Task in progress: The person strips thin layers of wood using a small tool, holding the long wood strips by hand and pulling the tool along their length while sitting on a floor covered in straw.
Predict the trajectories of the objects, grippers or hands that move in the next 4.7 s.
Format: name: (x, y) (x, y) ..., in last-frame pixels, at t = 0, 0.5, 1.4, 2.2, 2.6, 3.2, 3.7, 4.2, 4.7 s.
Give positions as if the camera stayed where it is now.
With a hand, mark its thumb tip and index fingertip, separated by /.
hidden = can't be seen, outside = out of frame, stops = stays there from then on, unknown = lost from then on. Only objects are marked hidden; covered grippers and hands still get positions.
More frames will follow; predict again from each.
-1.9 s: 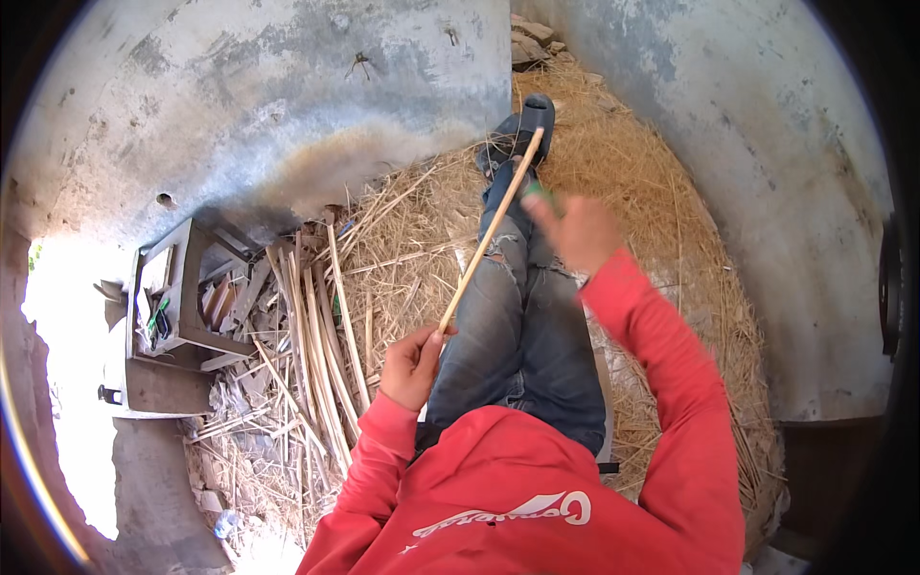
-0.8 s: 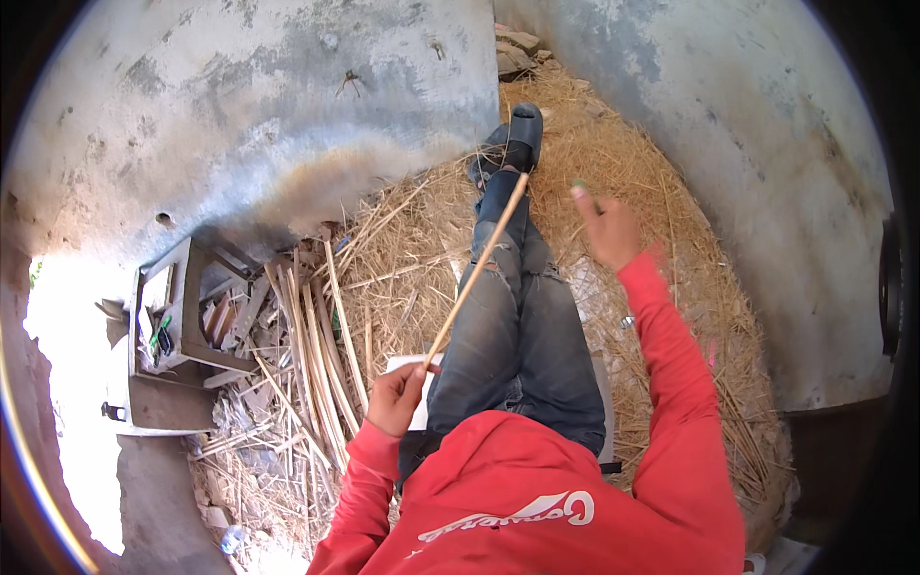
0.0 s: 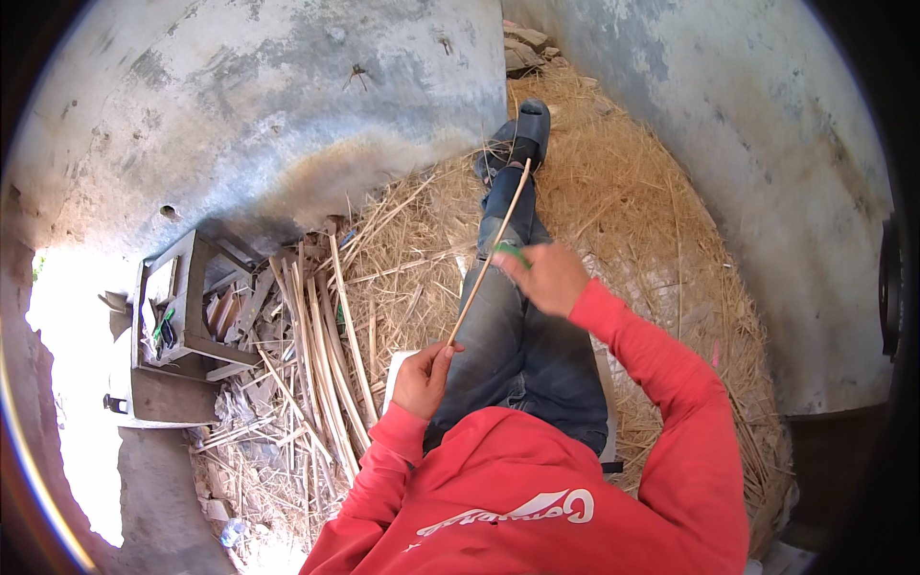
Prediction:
green utility knife: (512, 254) (543, 198) (558, 179) (639, 150) (563, 166) (473, 289) (500, 241) (591, 182) (593, 174)
thin shaved wood strip: (490, 254) (492, 261) (485, 248) (490, 263) (489, 250) (480, 221) (477, 240) (476, 277) (506, 246)
left hand: (449, 348)/(457, 350) (449, 353)/(459, 354) (426, 348)/(442, 357) (425, 360)/(442, 367) (427, 351)/(441, 351) (435, 328)/(442, 320) (437, 334)/(435, 324) (441, 344)/(434, 329) (429, 347)/(429, 329)
right hand: (488, 263)/(523, 277) (536, 194)/(560, 221) (529, 193)/(538, 172) (621, 122)/(608, 142) (527, 177)/(529, 192) (460, 285)/(494, 288) (489, 249)/(513, 253) (574, 185)/(564, 209) (565, 161)/(554, 182)

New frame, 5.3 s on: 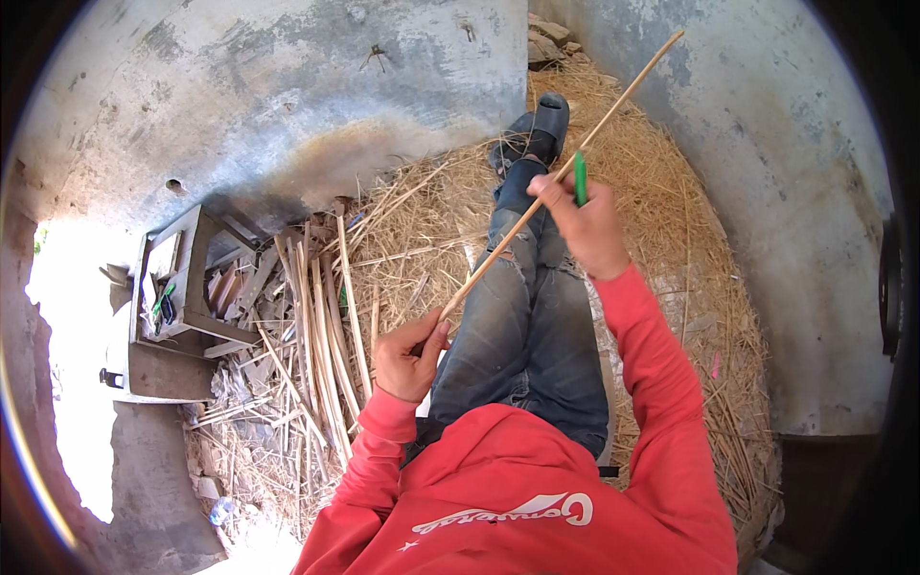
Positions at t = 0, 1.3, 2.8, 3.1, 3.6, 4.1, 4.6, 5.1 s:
green utility knife: (581, 181) hidden (572, 234) (585, 231) (559, 215) (545, 206) (605, 213) (672, 217)
thin shaved wood strip: (540, 201) (512, 221) (546, 266) (535, 294) (512, 289) (506, 263) (546, 266) (577, 263)
bundle of long wood strips: (319, 338) (319, 338) (319, 338) (319, 338) (297, 368) (313, 359) (313, 343) (313, 343)
left hand: (441, 329)/(440, 312) (448, 325)/(440, 318) (475, 373)/(472, 357) (349, 440)/(311, 443) (363, 500)/(354, 502) (382, 488)/(372, 486) (323, 404)/(293, 403) (355, 436)/(320, 431)
right hand: (539, 185)/(535, 188) (553, 172)/(557, 200) (551, 233)/(551, 238) (562, 226)/(570, 232) (535, 211)/(546, 218) (521, 206)/(534, 215) (582, 201)/(587, 207) (655, 199)/(658, 207)

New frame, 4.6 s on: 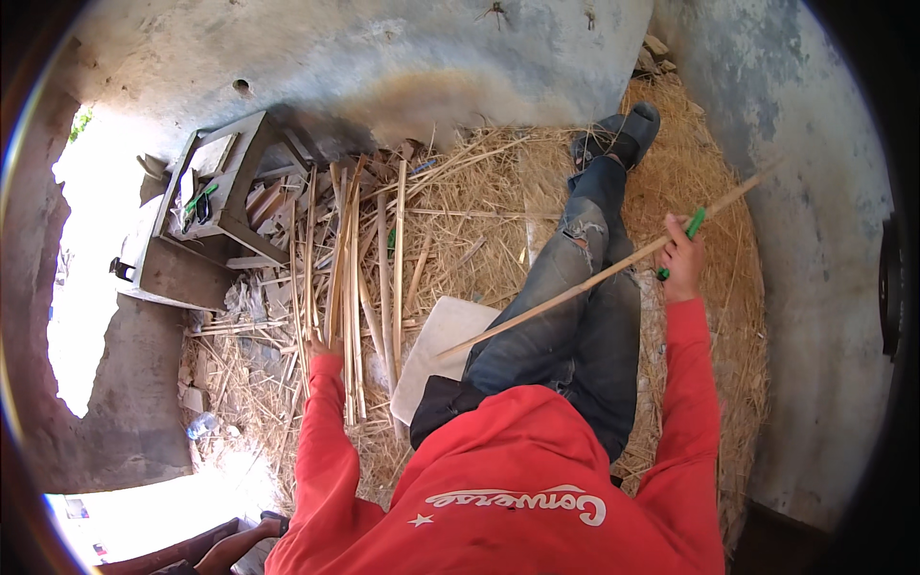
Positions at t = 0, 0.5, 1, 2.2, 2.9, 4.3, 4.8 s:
green utility knife: (689, 234) (740, 259) (714, 237) (721, 246) (733, 253) (670, 185) (715, 204)
thin shaved wood strip: (621, 266) (642, 272) (614, 269) (631, 266) (637, 279) (607, 227) (641, 240)
left hand: (342, 342)/(310, 334) (362, 383)/(328, 369) (364, 379)/(348, 371) (374, 371)/(363, 357) (328, 377)/(314, 379) (368, 552)/(364, 551) (316, 369)/(289, 369)
right hand: (671, 216)/(673, 223) (730, 238)/(729, 245) (701, 216)/(701, 222) (710, 224)/(708, 232) (719, 236)/(714, 238) (650, 170)/(653, 179) (697, 190)/(697, 197)

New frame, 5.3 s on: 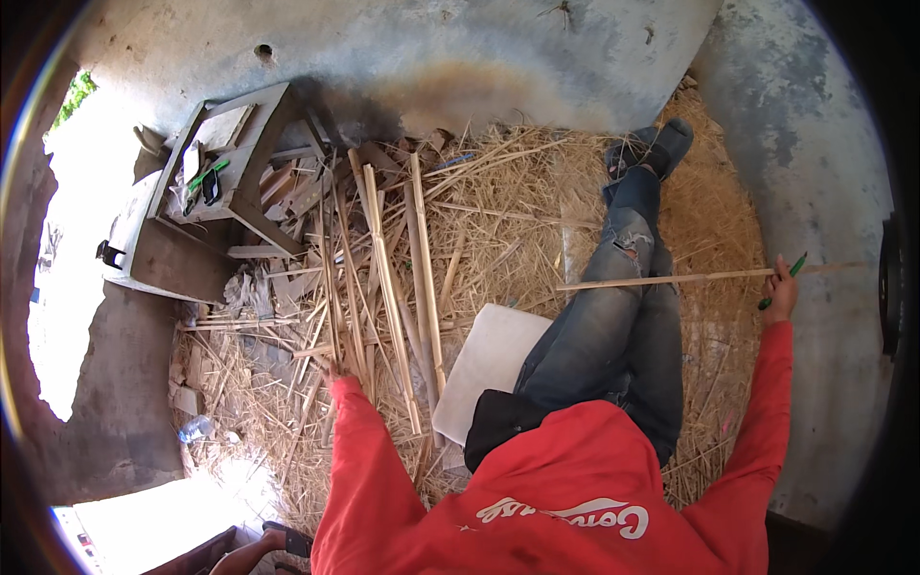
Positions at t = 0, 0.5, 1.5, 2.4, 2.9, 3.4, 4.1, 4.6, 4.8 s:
green utility knife: (791, 273) (768, 250) (777, 283) (776, 279) (788, 331) (759, 380) (696, 420) (722, 397) (705, 401)
thin shaved wood strip: (712, 276) (694, 266) (708, 282) (711, 276) (728, 286) (728, 333) (679, 290) stops
bundle of long wood strips: (367, 273) (388, 256) (394, 244) (394, 274) (559, 226) (627, 245) (716, 232) stops
wide pale wood slat: hidden hidden hidden (409, 400) (513, 315) (554, 285) (554, 285) (567, 273) (695, 228)
left hand: (348, 363)/(331, 358) (437, 349)/(403, 333) (426, 332)/(386, 314) (399, 430)/(379, 397) (509, 371)/(512, 310) (655, 319)/(660, 260) (661, 247)/(636, 199) (584, 248)/(551, 241) (727, 252)/(703, 230)
right hand: (780, 255)/(778, 265) (756, 233)/(756, 240) (767, 267)/(764, 272) (766, 264)/(764, 269) (785, 312)/(781, 316) (762, 367)/(758, 364) (707, 412)/(703, 408) (734, 390)/(730, 382) (728, 394)/(723, 387)

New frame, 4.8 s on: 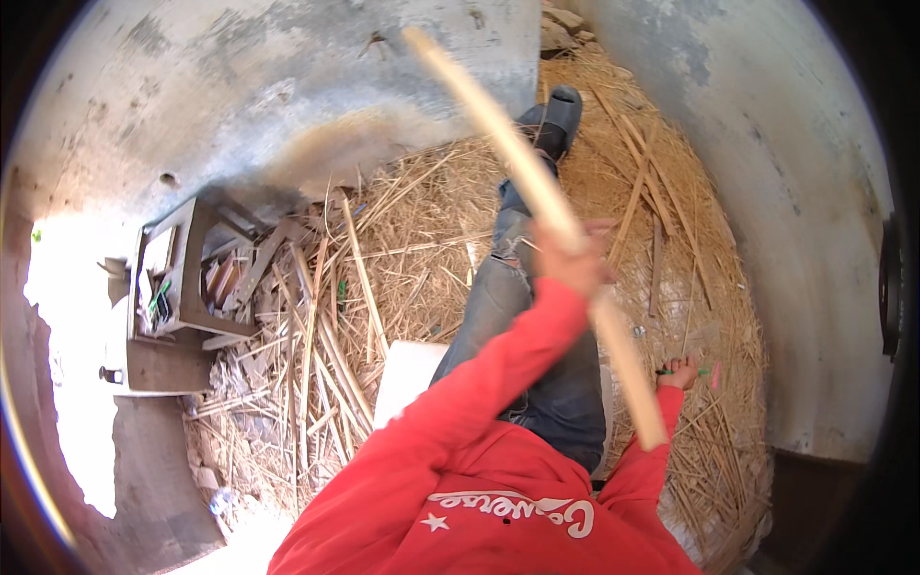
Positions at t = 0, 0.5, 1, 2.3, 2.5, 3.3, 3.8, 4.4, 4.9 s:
green utility knife: (670, 372) (655, 380) (677, 365) hidden hidden (660, 362) (665, 353) (675, 347) hidden
wide pale wood slat: (553, 216) (653, 262) stops
bundle of narrow wood strips: (322, 338) (322, 338) (322, 338) (302, 380) (306, 343) (641, 152) (631, 200) stops
flat pale wood strip: (364, 276) (364, 276) (364, 276) (364, 276) (364, 276) (364, 276) (364, 276) (361, 283) (398, 306)
left hand: (595, 230)/(560, 215) (546, 278)/(537, 252) (357, 380)/(316, 383) (330, 494)/(318, 478) (330, 469)/(317, 447) (658, 163)/(676, 120) (391, 332)/(367, 326) (386, 364)/(373, 359) (353, 420)/(346, 418)
right hand: (694, 359)/(689, 351) (680, 368)/(676, 362) (703, 358)/(699, 350) (701, 343)/(696, 340) (695, 338)/(689, 332) (677, 355)/(676, 348) (688, 345)/(686, 335) (701, 341)/(701, 333) (695, 338)/(694, 336)

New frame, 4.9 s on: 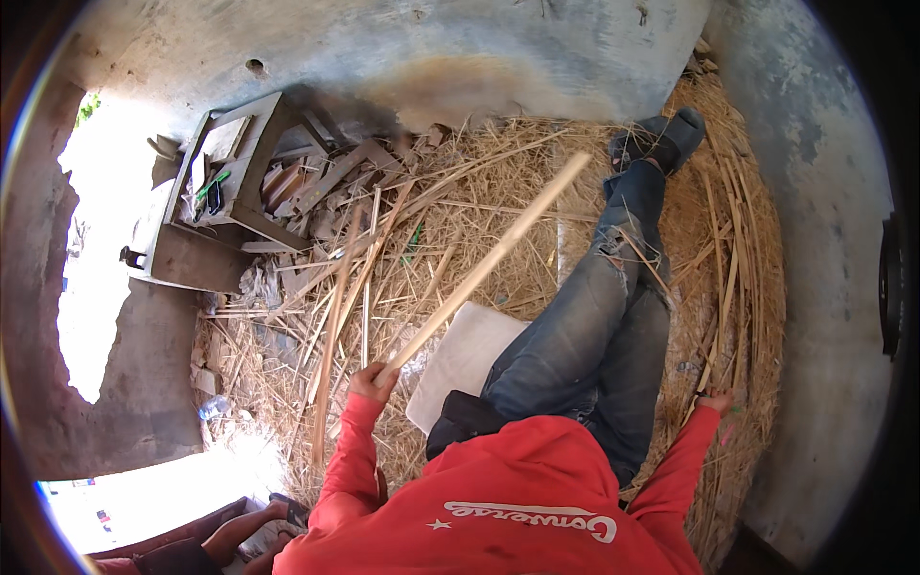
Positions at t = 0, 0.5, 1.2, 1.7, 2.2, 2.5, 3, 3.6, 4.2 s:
flat pale wood strip: (486, 266) (741, 243) (709, 290) stops
small bunch of brownish wood strips: (352, 295) (352, 295) (369, 262) (367, 266) (333, 399) (374, 525) hidden hidden hidden
long brown wood strip: hidden hidden (352, 283) (352, 283) (352, 283) (352, 283) (352, 283) (395, 293) (628, 236)
left hand: (400, 370)/(390, 366) (736, 309)/(743, 235) (366, 338)/(338, 325) (357, 332)/(346, 328) (344, 495)/(339, 494) (316, 519)/(297, 520) (364, 305)/(342, 285) (379, 303)/(378, 293) (647, 248)/(672, 227)
right hand: (731, 393)/(730, 390) (733, 394)/(730, 394) (742, 395)/(741, 391) (748, 397)/(751, 390) (743, 389)/(739, 389) (730, 386)/(727, 387) (753, 386)/(750, 383) (753, 386)/(753, 380) (750, 384)/(748, 375)

